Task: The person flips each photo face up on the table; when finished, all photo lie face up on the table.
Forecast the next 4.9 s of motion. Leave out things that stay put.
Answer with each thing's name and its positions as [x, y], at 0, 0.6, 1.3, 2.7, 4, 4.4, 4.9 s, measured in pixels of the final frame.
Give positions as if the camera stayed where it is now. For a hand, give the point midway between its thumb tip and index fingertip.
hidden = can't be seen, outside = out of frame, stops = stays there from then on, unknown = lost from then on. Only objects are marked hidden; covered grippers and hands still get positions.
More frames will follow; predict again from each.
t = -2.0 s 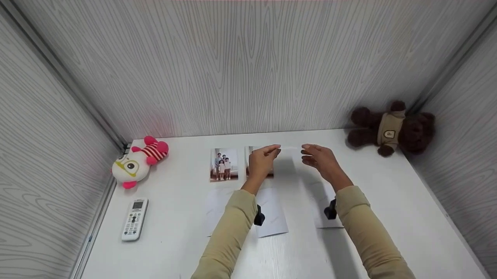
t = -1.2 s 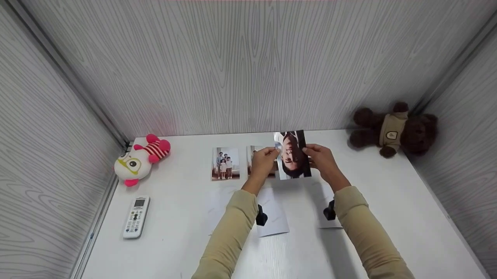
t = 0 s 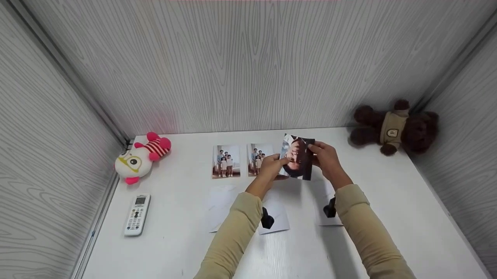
close-up portrait photo of a smiling man: [297, 157] [300, 160] [296, 154] [288, 151] [298, 151] [296, 157] [296, 159]
left hand: [287, 155] [286, 156] [279, 153] [274, 149] [283, 159] [282, 163] [283, 166]
right hand: [306, 140] [310, 138] [314, 139] [308, 145] [308, 150] [306, 158] [308, 159]

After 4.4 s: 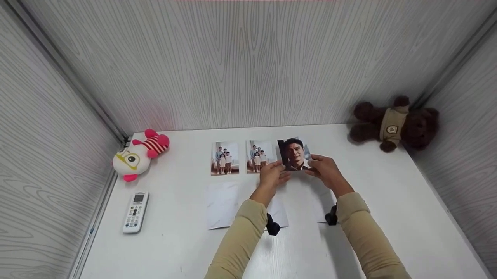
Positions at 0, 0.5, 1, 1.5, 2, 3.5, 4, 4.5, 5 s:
left hand: [281, 160] [282, 163] [284, 159] [282, 160] [280, 157] [203, 177] [194, 191] [199, 191] [203, 192]
right hand: [305, 155] [308, 156] [308, 158] [309, 159] [308, 159] [260, 175] [245, 185] [241, 184] [241, 185]

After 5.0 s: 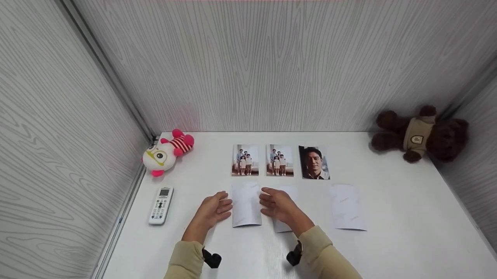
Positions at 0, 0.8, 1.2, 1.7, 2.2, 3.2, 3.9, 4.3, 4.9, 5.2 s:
dark photo of a man in a black sweater: [246, 204] [247, 202] [248, 198] [249, 195] [250, 184] [250, 188] [248, 191] [247, 195] [250, 187] [251, 188]
left hand: [224, 191] [231, 191] [231, 189] [231, 188] [232, 184] [238, 192] [232, 191] [231, 192] [233, 188] [238, 189]

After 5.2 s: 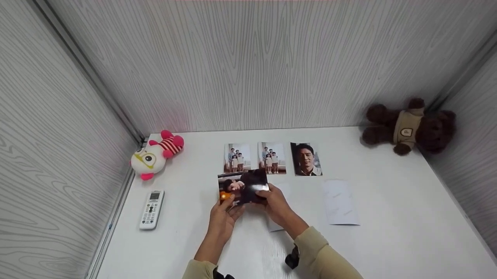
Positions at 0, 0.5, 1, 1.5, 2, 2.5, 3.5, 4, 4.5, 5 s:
dark photo of a man in a black sweater: [243, 188] [237, 191] [243, 204] [243, 198] [235, 206] [232, 206] stops
photo of a golden dog in autumn leaves: [276, 225] [276, 225] [276, 225] [276, 225] [276, 225] [276, 225] [276, 225] [276, 225] [276, 225] [285, 207]
left hand: [230, 189] [222, 188] [227, 194] [230, 193] [221, 196] [217, 194] [249, 188] [258, 190] [263, 190] [264, 190]
right hand: [254, 183] [253, 184] [251, 189] [254, 186] [247, 200] [245, 200] [288, 182] [297, 186] [296, 188] [294, 189]

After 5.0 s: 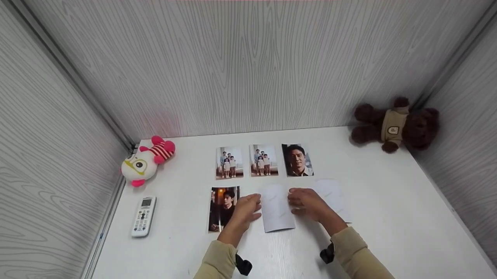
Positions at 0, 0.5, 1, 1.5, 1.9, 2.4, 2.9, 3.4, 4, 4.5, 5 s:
photo of a golden dog in autumn leaves: [277, 208] [279, 205] [281, 199] [282, 192] [281, 189] [281, 178] [278, 184] [279, 188] [282, 194] [285, 201] [279, 182]
left hand: [256, 192] [260, 191] [260, 188] [262, 185] [263, 183] [262, 181] [260, 181] [265, 186] [269, 191] [272, 195] [261, 188]
right hand: [286, 189] [287, 189] [289, 183] [289, 182] [289, 182] [289, 178] [289, 178] [289, 180] [291, 176] [295, 174] [296, 174]

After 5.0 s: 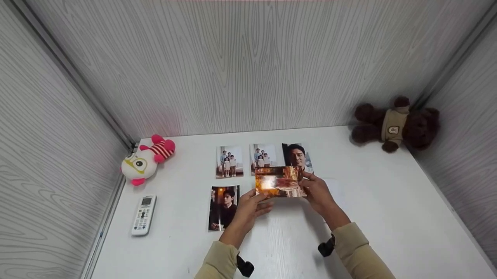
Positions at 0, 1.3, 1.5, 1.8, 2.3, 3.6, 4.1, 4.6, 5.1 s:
photo of a golden dog in autumn leaves: [280, 181] [281, 193] [281, 192] [281, 197] [277, 200] [271, 199] stops
left hand: [261, 187] [262, 183] [261, 184] [260, 189] [258, 192] [261, 186] [293, 185] [312, 186] [315, 192]
right hand: [296, 173] [286, 180] [287, 179] [288, 181] [285, 186] [284, 182] [318, 170] [347, 175] [343, 178]

